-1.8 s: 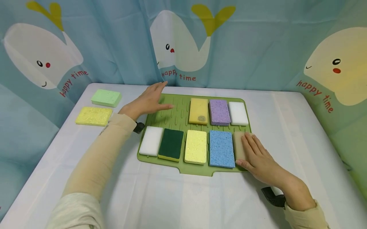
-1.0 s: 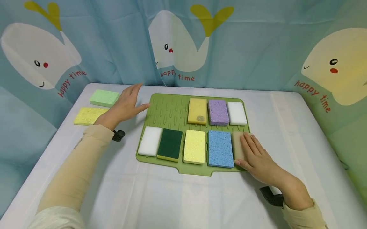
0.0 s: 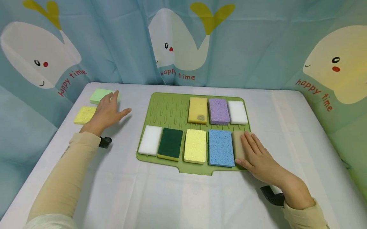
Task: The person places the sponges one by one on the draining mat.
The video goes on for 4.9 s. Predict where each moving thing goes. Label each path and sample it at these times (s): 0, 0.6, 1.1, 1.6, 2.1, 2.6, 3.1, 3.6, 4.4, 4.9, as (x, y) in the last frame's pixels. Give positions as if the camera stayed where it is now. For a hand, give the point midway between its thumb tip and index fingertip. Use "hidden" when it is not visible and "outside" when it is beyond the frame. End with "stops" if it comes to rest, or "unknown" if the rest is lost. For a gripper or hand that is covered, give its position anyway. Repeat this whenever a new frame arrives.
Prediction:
yellow porous sponge: (91, 115) (91, 115) (92, 116) (93, 117) (93, 117) (93, 117) (97, 113) (105, 108) (128, 100) (142, 100)
left hand: (130, 100) (113, 104) (106, 109) (106, 112) (107, 112) (107, 111) (112, 105) (118, 101) (142, 97) (157, 99)

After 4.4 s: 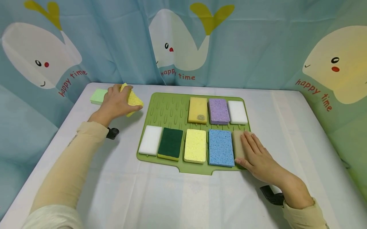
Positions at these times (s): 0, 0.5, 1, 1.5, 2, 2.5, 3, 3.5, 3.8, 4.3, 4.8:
yellow porous sponge: (128, 100) (142, 100) (154, 100) (162, 103) (169, 106) (175, 109) stops
left hand: (143, 97) (157, 99) (169, 101) (178, 104) unknown

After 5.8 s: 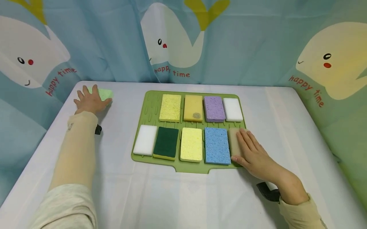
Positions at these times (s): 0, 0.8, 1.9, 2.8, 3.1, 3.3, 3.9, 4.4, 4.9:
light green sponge: (98, 95) (99, 98) (102, 97) (113, 98) (119, 99) (123, 100) (133, 102) (144, 104) hidden
left hand: (109, 91) (106, 95) (113, 96) (127, 95) (132, 96) (135, 96) (146, 98) (157, 101) unknown

